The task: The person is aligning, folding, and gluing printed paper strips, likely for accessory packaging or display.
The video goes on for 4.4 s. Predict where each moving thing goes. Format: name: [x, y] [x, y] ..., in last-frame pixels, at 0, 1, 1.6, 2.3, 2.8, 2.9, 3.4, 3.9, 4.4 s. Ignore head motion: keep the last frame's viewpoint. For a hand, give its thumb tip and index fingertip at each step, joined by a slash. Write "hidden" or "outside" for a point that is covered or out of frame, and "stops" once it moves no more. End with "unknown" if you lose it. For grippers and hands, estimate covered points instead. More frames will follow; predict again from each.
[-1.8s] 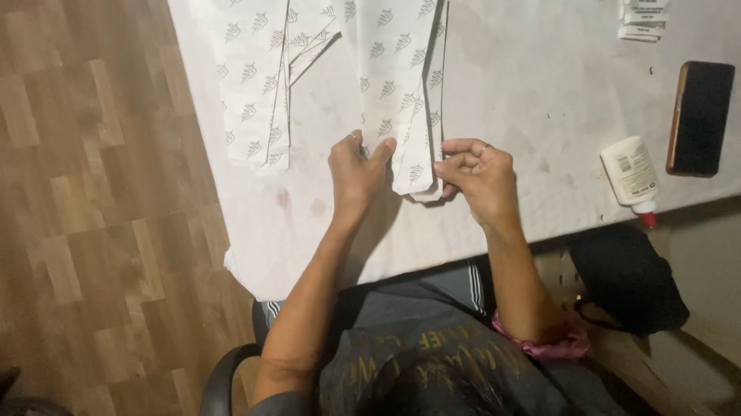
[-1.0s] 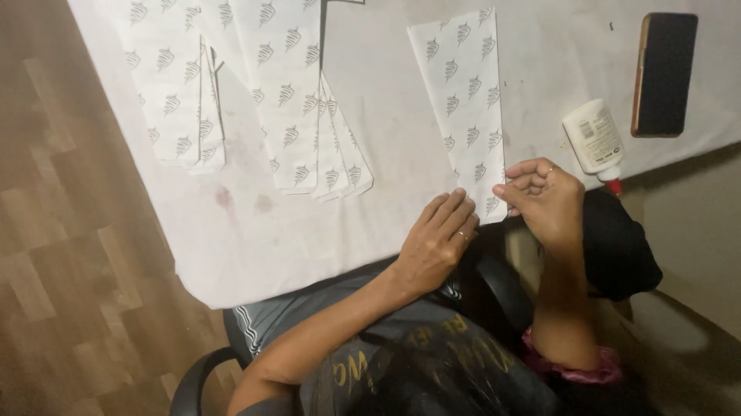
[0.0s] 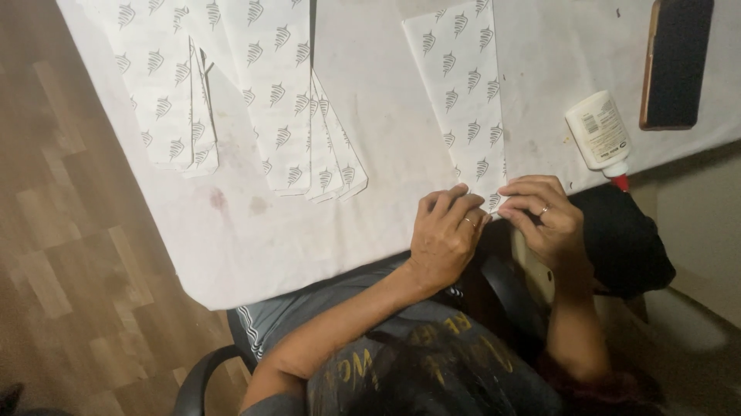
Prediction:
white leaf-printed paper strip: [462, 99] [462, 101] [511, 91] [521, 97] stops
white leaf-printed paper strip: [274, 79] [274, 79] [270, 70] [433, 107] [441, 112] [443, 110] [443, 109] [441, 108] [463, 106]
left hand: [489, 212]/[481, 214] [473, 210]/[481, 208] [300, 143]/[265, 138] [440, 187]/[407, 153] [473, 227]/[475, 221] [474, 225]/[475, 221] [472, 215]/[470, 216] [460, 210]/[459, 194] [487, 215]/[465, 187]
right hand: [496, 209]/[501, 207] [491, 196]/[512, 197] [537, 179]/[560, 179] [482, 202]/[485, 191] [487, 202]/[495, 197] [484, 210]/[487, 206] [484, 211]/[484, 211] [507, 204]/[511, 196] [514, 194]/[559, 167]

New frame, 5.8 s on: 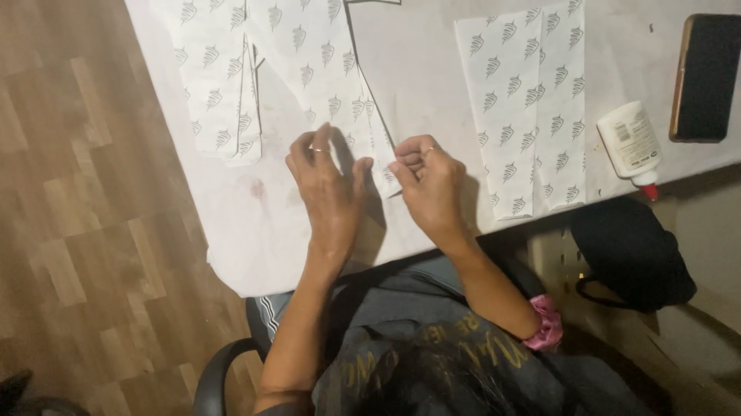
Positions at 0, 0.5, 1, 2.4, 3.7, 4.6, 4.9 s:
white leaf-printed paper strip: [322, 75] [451, 113] [461, 112] [451, 118] [464, 118] stops
white leaf-printed paper strip: [377, 144] [377, 144] [377, 144] [377, 144] [397, 122] [410, 125] [412, 127]
left hand: [370, 157]/[330, 122] [470, 213]/[459, 193] [478, 220]/[478, 215] [426, 198]/[420, 195] [435, 235]/[435, 230] [434, 227]/[427, 231] [423, 229]/[426, 233]
right hand: [393, 163]/[400, 152] [490, 194]/[503, 190] [495, 214]/[499, 211] [488, 209]/[483, 212] [441, 202]/[452, 201] [442, 223]/[446, 228] [437, 222]/[439, 222]

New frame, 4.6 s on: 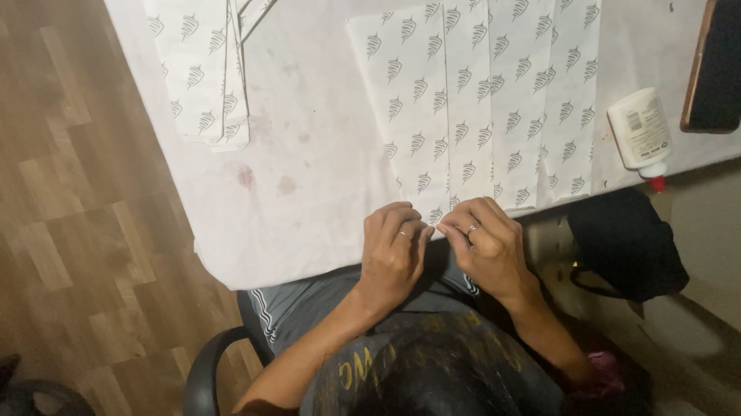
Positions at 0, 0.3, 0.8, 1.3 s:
white leaf-printed paper strip: [191, 46] [191, 46] [193, 46] [222, 61]
left hand: [430, 225]/[423, 229] [419, 226]/[422, 231] [215, 80]/[155, 73] [225, 96]/[189, 93]

